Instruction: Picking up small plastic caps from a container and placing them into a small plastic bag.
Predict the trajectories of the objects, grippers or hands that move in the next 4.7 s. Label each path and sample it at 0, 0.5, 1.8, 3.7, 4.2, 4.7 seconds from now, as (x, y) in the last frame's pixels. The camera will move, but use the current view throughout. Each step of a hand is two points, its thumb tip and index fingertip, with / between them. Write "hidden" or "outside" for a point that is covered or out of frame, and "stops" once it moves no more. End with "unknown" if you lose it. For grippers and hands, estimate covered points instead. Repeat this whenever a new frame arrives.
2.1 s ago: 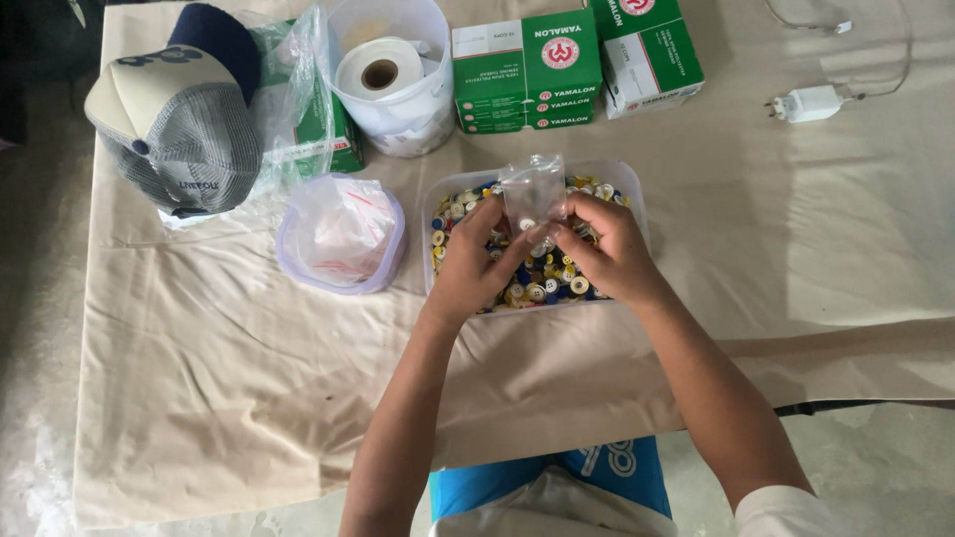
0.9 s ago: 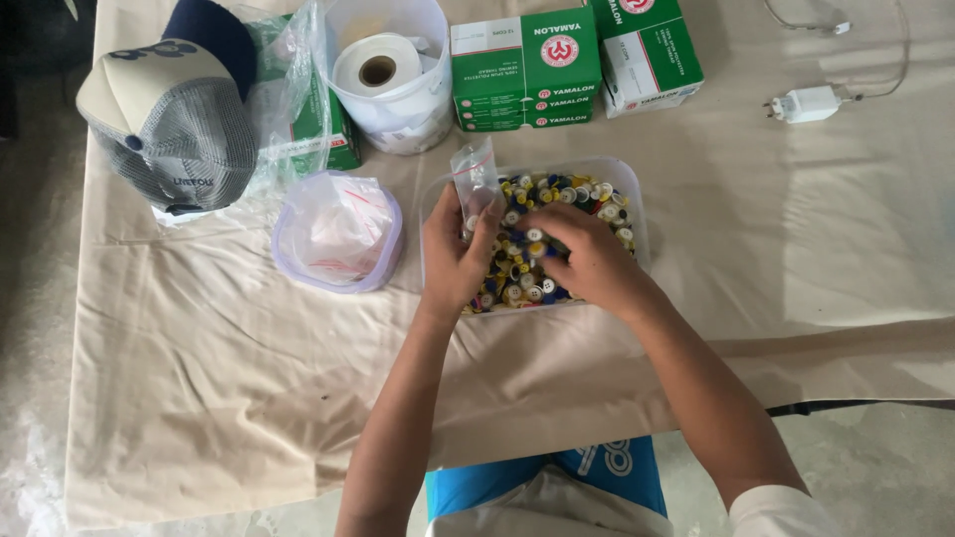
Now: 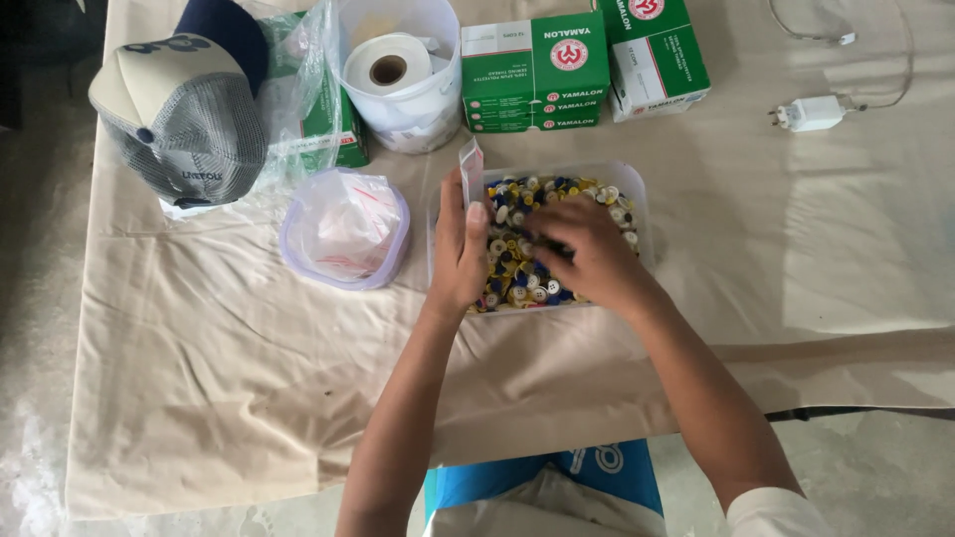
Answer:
small clear zip bag: (472, 176) (466, 177) (532, 215) (549, 202) (542, 203) (544, 212)
small white plastic cap: hidden (551, 222) (579, 201) hidden hidden hidden
left hand: (468, 199)/(480, 161) (462, 196)/(473, 162) (553, 236)/(530, 187) unknown
right hand: (532, 241)/(522, 229) (553, 221)/(543, 213) (595, 203)/(591, 195) (562, 210)/(567, 222) (561, 211)/(557, 222) (557, 220)/(558, 224)

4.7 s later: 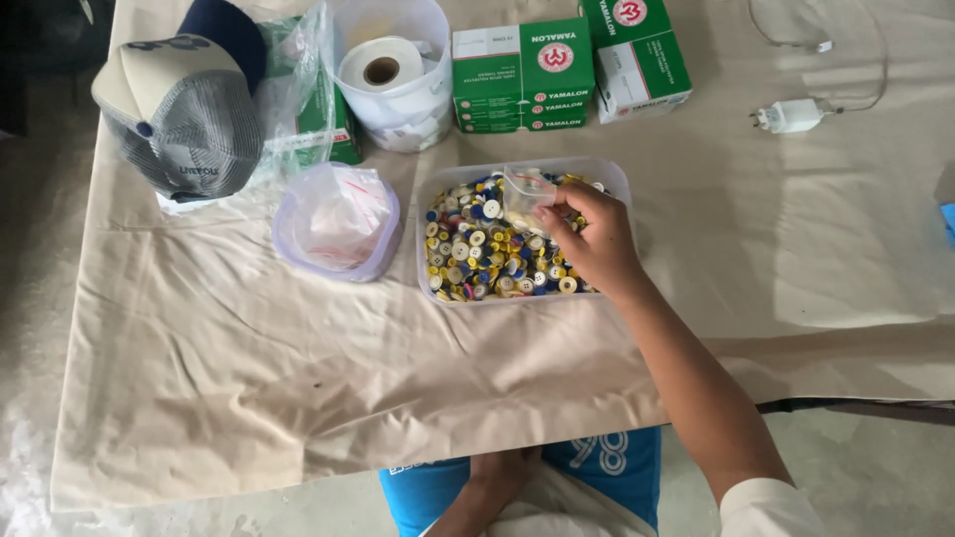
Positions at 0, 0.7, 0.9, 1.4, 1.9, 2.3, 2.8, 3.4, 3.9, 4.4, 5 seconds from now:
small clear zip bag: (527, 200) (532, 192) (542, 192) (498, 169) (502, 166) (483, 166) (458, 149) (475, 165) (484, 170) (475, 182) (484, 176)
left hand: (554, 461)/(548, 453) (553, 489)/(578, 481) (541, 251)/(500, 176) (508, 182)/(495, 187) (510, 189)/(500, 191) (484, 183)/(495, 157) (455, 162)/(474, 154) (483, 166)/(489, 158) (490, 174)/(487, 150) (483, 174)/(499, 157) (488, 176)/(489, 142)
right hand: (539, 208)/(540, 212) (550, 204)/(547, 208) (554, 197)/(547, 204) (525, 213)/(530, 193) (518, 235)/(513, 221) (527, 213)/(521, 211) (535, 189)/(523, 174) (527, 205)/(517, 198) (524, 220)/(523, 210) (520, 220)/(512, 225) (517, 216)/(525, 203)

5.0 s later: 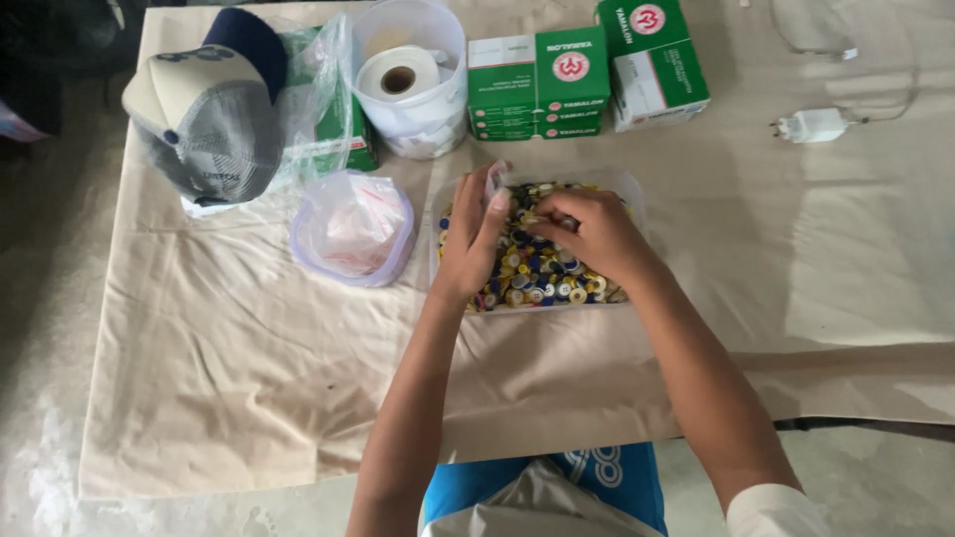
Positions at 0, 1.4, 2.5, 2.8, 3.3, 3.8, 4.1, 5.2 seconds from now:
small clear zip bag: (497, 188) (526, 218) (528, 218) (493, 214) (551, 177) (544, 167) (530, 183) (475, 164)
left hand: (501, 189)/(503, 154) (552, 218)/(533, 192) (558, 229)/(535, 190) (526, 211)/(492, 208) (529, 205)/(529, 212) (525, 201)/(525, 210) (524, 195)/(513, 203) (485, 187)/(470, 214)
right hand: (530, 226)/(537, 213) (572, 184)/(570, 190) (552, 207)/(546, 175) (515, 252)/(523, 228) (529, 220)/(554, 240) (534, 206)/(563, 236) (536, 207)/(545, 206) (522, 246)/(506, 227)

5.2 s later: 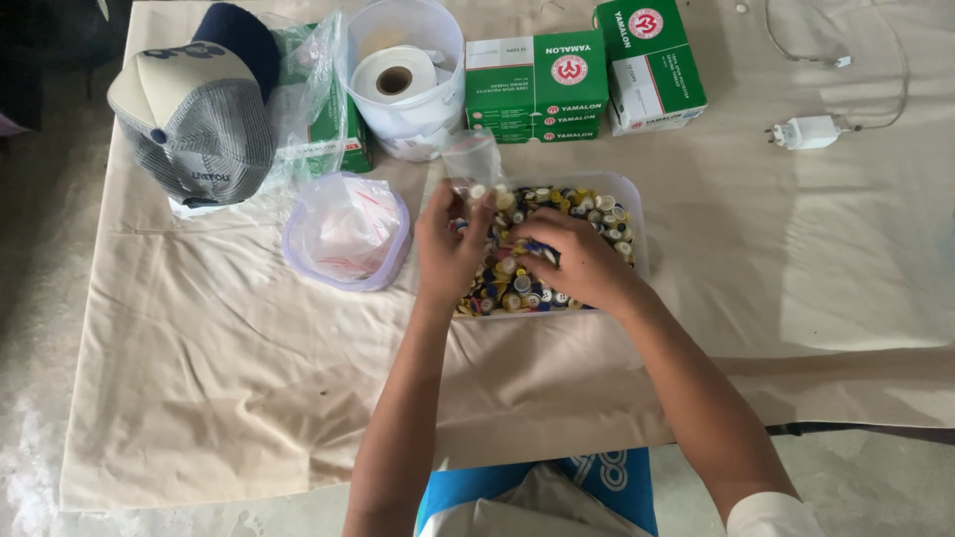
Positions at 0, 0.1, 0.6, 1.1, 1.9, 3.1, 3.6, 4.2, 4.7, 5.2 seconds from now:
small clear zip bag: (475, 169) (462, 165) (457, 163) (457, 163) (460, 166) (457, 167) (458, 169) (486, 185) (503, 191) (465, 177)
left hand: (485, 193)/(470, 219) (476, 188)/(467, 205) (472, 187)/(460, 207) (466, 184)/(455, 212) (476, 188)/(462, 207) (475, 190)/(462, 206) (476, 191)/(461, 209) (493, 199)/(477, 219) (512, 194)/(517, 199) (474, 181)/(476, 194)
right hand: (521, 252)/(505, 233) (523, 248)/(506, 232) (564, 221)/(558, 210) (574, 234)/(549, 225) (516, 196)/(510, 212) (572, 244)/(560, 230) (553, 214)/(561, 233) (512, 182)/(513, 203) (496, 180)/(494, 219) (499, 206)/(498, 228)

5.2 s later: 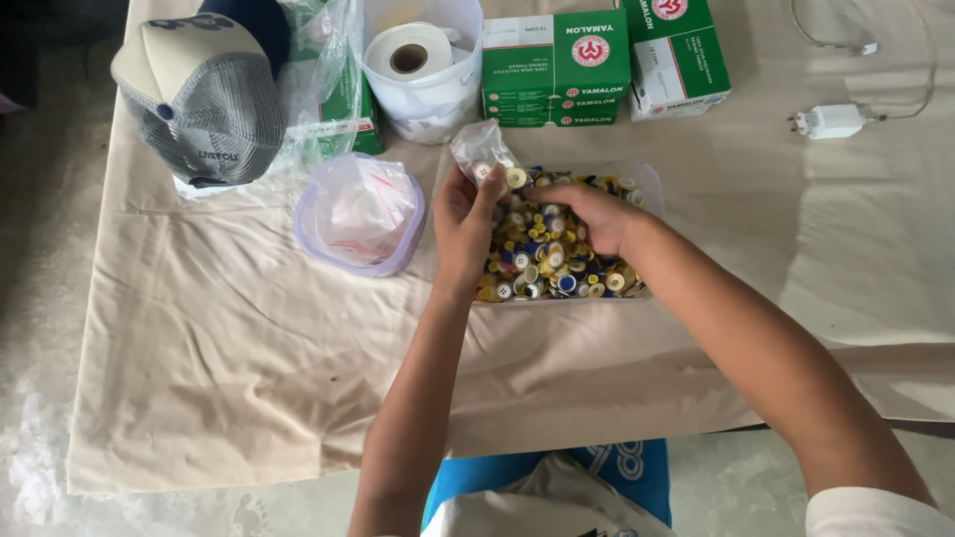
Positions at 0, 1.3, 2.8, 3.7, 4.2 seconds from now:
small clear zip bag: (486, 158) (475, 154) (449, 144) stops
left hand: (495, 163)/(496, 176) (492, 164)/(489, 179) (463, 160)/(458, 181) stops
right hand: (517, 190)/(514, 213) (581, 231)/(568, 215) (519, 201)/(515, 195) (513, 227)/(491, 209) (488, 265)/(491, 229)

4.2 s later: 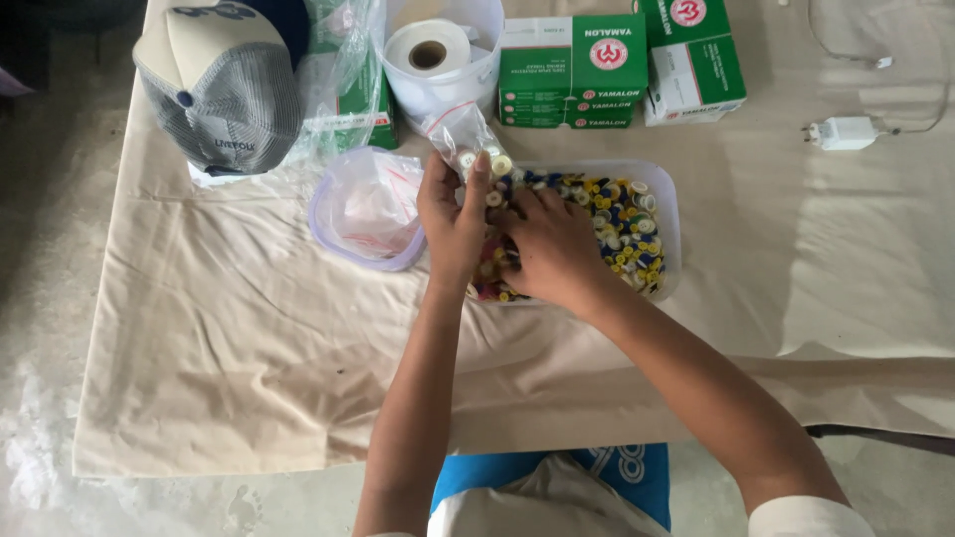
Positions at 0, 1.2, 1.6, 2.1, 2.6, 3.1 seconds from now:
small clear zip bag: (467, 142) (472, 143) (474, 145) (475, 144) (484, 145) (527, 167)
left hand: (480, 157)/(474, 176) (487, 156)/(480, 180) (486, 158)/(480, 178) (489, 159)/(481, 180) (496, 162)/(486, 183) (543, 179)/(531, 196)
right hand: (501, 263)/(505, 227) (595, 222)/(580, 193) (554, 220)/(541, 194) (595, 231)/(569, 226) (564, 232)/(554, 242) (564, 231)/(563, 223)

